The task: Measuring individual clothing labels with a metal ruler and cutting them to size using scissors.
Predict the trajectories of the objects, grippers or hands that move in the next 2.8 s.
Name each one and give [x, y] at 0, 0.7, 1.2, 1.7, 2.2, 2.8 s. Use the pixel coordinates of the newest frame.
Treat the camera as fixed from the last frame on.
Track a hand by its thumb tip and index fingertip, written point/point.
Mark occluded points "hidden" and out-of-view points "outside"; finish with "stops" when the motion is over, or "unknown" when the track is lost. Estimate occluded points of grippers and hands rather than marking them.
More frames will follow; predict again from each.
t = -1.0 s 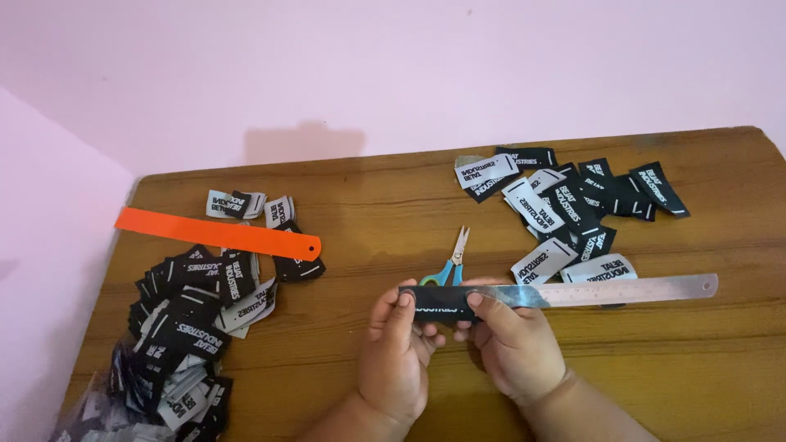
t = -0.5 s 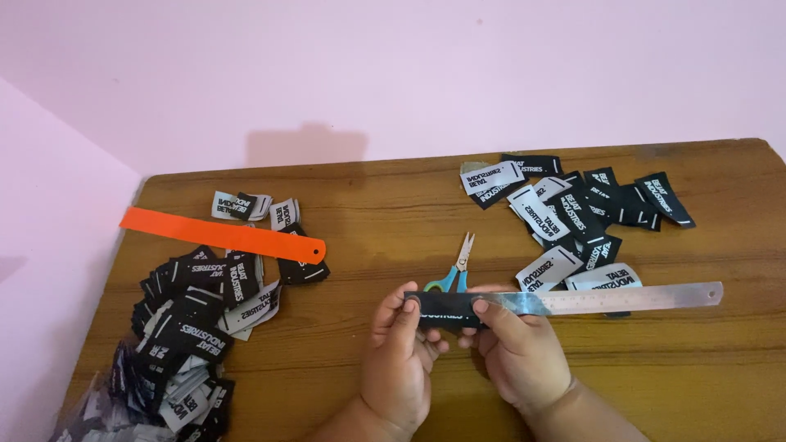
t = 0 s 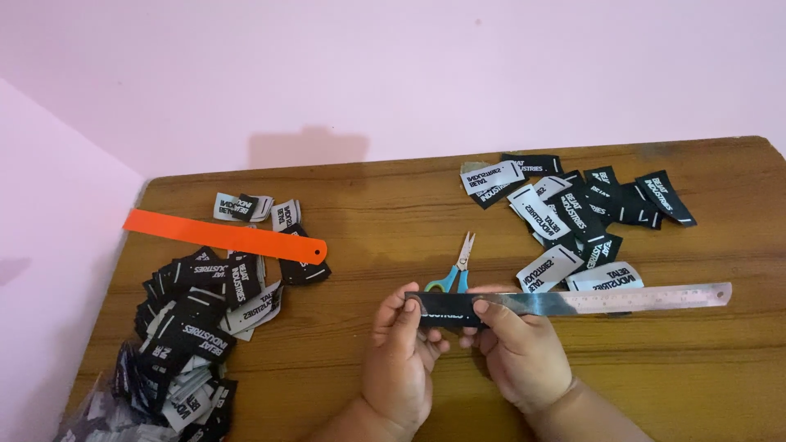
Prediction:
metal ruler: [569, 302] [570, 301] [558, 278] [567, 277] [595, 276] [591, 286]
black clothing label with white text: [446, 309] [446, 310] [468, 313] [482, 321] [462, 331] [458, 337]
left hand: [411, 304]/[414, 288] [411, 304]/[414, 290] [439, 321]/[435, 313] [478, 343]/[462, 338] [441, 319]/[436, 312] [440, 323]/[433, 319]
right hand: [482, 302]/[474, 296] [481, 302]/[474, 296] [496, 296]/[489, 281] [503, 287]/[505, 275] [482, 308]/[477, 293] [472, 318]/[464, 302]

